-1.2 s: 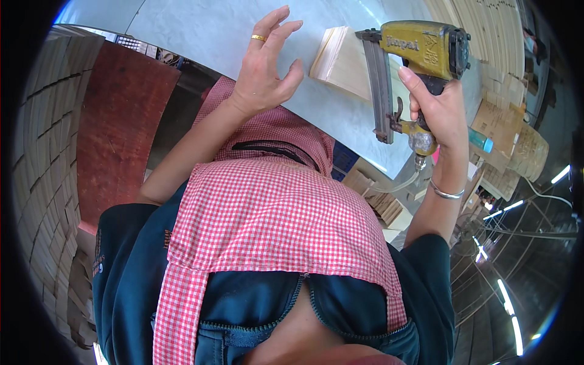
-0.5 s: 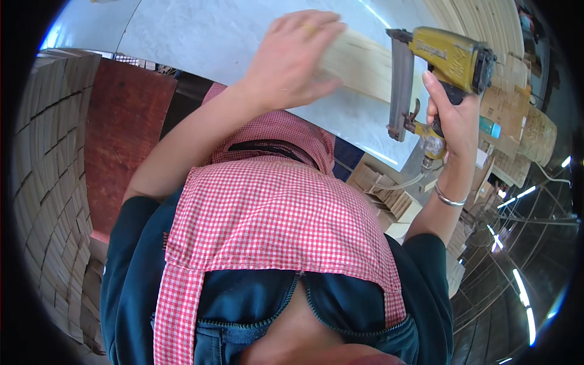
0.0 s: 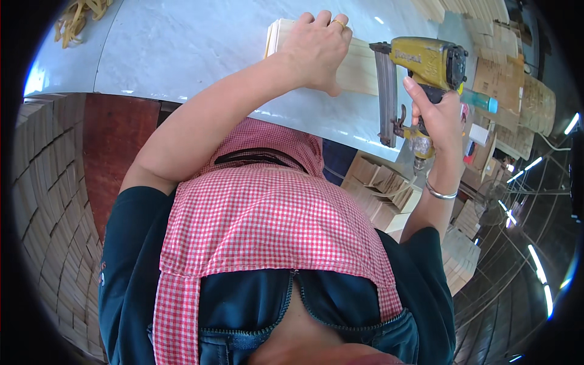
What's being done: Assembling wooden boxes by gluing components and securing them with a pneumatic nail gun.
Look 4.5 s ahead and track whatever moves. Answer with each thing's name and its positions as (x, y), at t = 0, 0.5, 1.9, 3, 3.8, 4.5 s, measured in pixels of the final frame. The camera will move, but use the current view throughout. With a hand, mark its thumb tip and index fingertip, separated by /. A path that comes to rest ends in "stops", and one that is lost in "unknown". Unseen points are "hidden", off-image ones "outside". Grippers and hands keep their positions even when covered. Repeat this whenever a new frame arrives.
yellow pneumatic nail gun: (418, 82) (414, 72) (407, 150) (415, 149) (406, 135) (417, 139)
left hand: (330, 78)/(338, 34) (328, 71)/(341, 28) (380, 169)/(381, 163) (354, 171)/(347, 160) (370, 153)/(362, 145) (373, 159)/(364, 152)
right hand: (408, 83)/(411, 88) (405, 72)/(407, 76) (408, 158)/(393, 166) (426, 150)/(413, 149) (414, 139)/(402, 147) (441, 120)/(442, 121)

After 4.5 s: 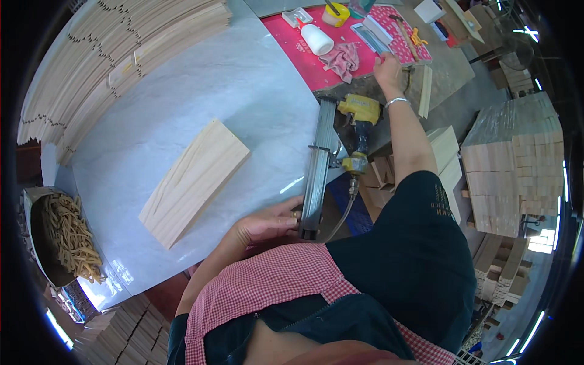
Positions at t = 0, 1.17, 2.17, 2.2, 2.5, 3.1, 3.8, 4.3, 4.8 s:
yellow pneumatic nail gun: (345, 132) (342, 141) (330, 149) (330, 149) (331, 148) (328, 152) (331, 150) (331, 153) (330, 156)
strip of metal nails: hidden (378, 38) (336, 114) (336, 114) (335, 114) (326, 116) (326, 114) hidden hidden
left hand: (295, 223)/(314, 199) (302, 218)/(316, 202) (302, 225)/(317, 200) (302, 225)/(317, 200) (302, 223)/(314, 199) (303, 225)/(317, 200) (303, 224)/(315, 199) (302, 225)/(314, 197) (314, 242)/(305, 195)
right hand: (377, 59)/(380, 56) (390, 46)/(394, 49) (347, 131)/(346, 125) (347, 131)/(346, 125) (346, 131)/(345, 125) (327, 134)/(331, 125) (321, 132)/(329, 125) (321, 132)/(327, 122) (332, 131)/(325, 121)

